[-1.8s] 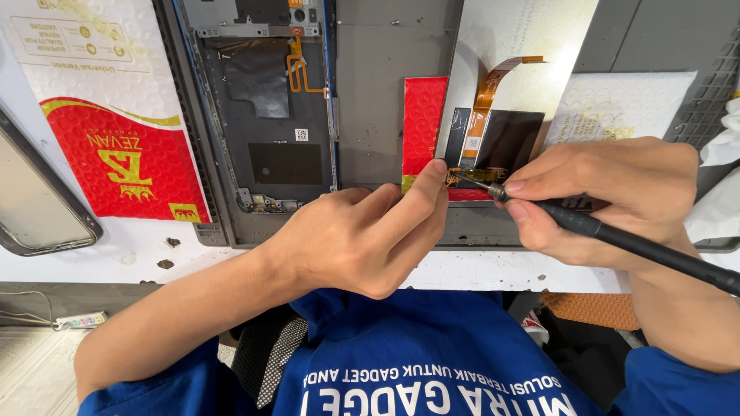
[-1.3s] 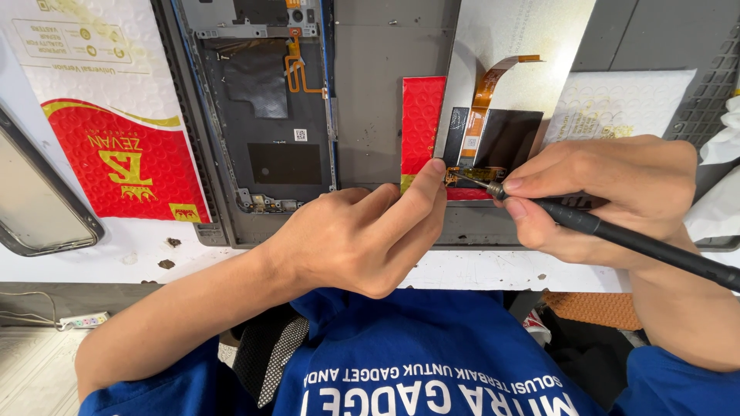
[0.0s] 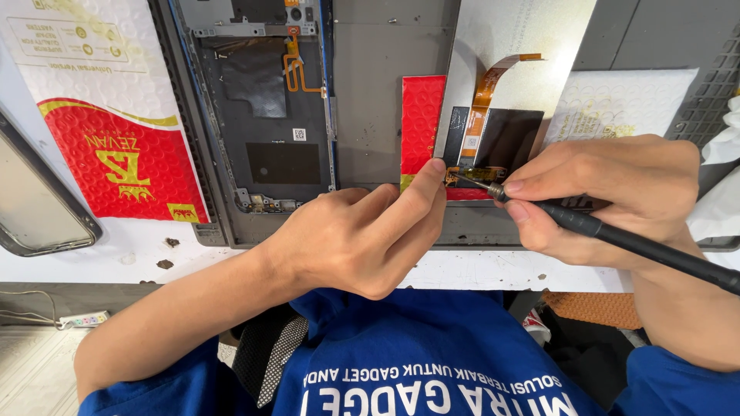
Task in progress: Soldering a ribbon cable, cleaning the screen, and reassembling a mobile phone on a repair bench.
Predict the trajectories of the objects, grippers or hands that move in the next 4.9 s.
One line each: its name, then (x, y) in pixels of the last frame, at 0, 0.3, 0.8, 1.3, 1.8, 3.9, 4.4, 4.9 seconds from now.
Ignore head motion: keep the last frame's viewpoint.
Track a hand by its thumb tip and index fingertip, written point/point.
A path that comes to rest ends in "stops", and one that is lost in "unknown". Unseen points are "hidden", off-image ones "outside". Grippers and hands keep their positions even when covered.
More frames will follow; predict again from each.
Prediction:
black soldering iron: (604, 231) (603, 231) (603, 230) (607, 225) (625, 208) hidden hidden hidden
left hand: (415, 202)/(429, 192) (416, 203)/(431, 191) (415, 202)/(429, 192) (414, 203)/(429, 193) (414, 201)/(426, 199) (401, 173)/(412, 174) (423, 193)/(437, 187) (434, 187)/(426, 199)
right hand: (505, 190)/(519, 190) (505, 189)/(517, 187) (505, 187)/(517, 189) (516, 186)/(525, 178) (555, 177)/(560, 169) unknown

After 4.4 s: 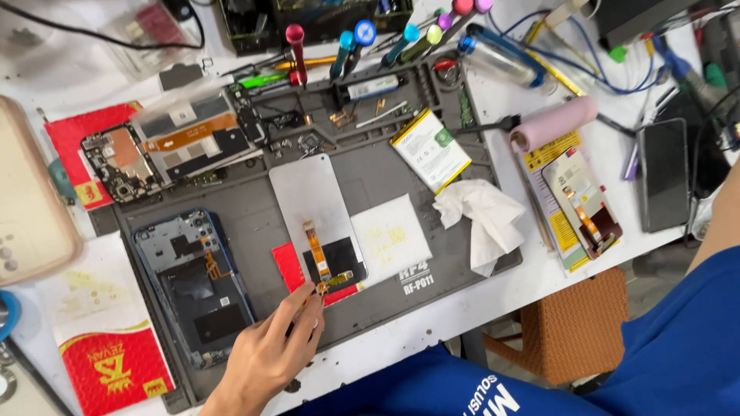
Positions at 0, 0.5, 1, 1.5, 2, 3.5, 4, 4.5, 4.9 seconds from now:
left hand: (315, 312)/(319, 304) (311, 303)/(310, 312) (313, 303)/(315, 304) (303, 306)/(308, 308) (302, 304)/(308, 306) (310, 312)/(311, 312) (305, 313)/(311, 316) (297, 307)/(307, 304) (286, 307)/(299, 304)

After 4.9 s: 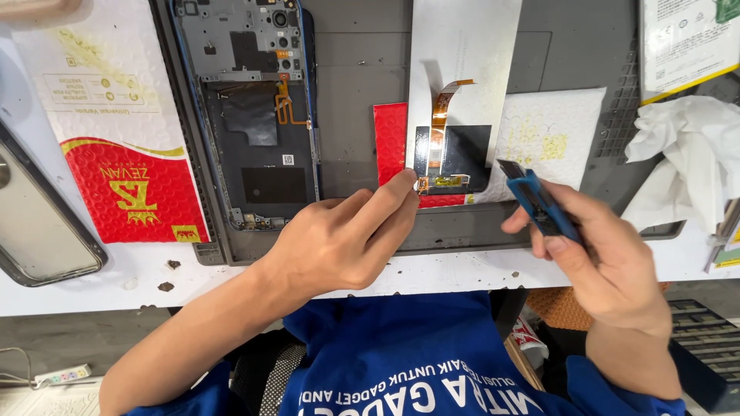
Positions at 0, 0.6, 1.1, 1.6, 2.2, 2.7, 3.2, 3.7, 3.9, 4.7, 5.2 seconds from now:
blue utility knife: (541, 208) (484, 191) (476, 192) (473, 191) stops
left hand: (388, 201)/(401, 200) (387, 199)/(404, 196) (393, 196)/(405, 197) (394, 193)/(404, 197) (403, 195)/(407, 195) (402, 198)/(402, 205) (401, 196)/(416, 204) (405, 200)/(406, 212) (403, 197)/(405, 208) (420, 211)/(421, 214) (383, 206)/(391, 213)
right hand: (555, 240)/(544, 185) (518, 215)/(503, 182) (508, 201)/(494, 190) (503, 196)/(490, 189) (510, 196)/(490, 190) (508, 198)/(488, 189) stops

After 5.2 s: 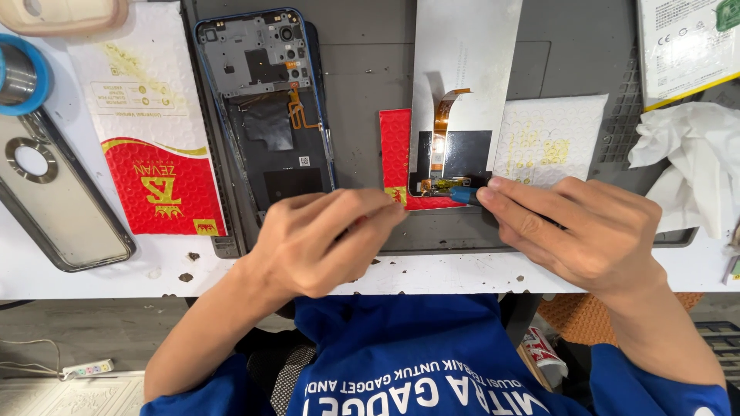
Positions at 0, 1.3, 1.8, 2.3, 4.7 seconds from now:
small copper wire spool: hidden (291, 223) (37, 178) (79, 171) outside
crumpled white tissue: (691, 158) (691, 158) (691, 158) (691, 158) (691, 244)
left hand: (382, 204)/(390, 212) (331, 240)/(299, 213) (77, 157)/(36, 189) (109, 160)/(77, 180) unknown

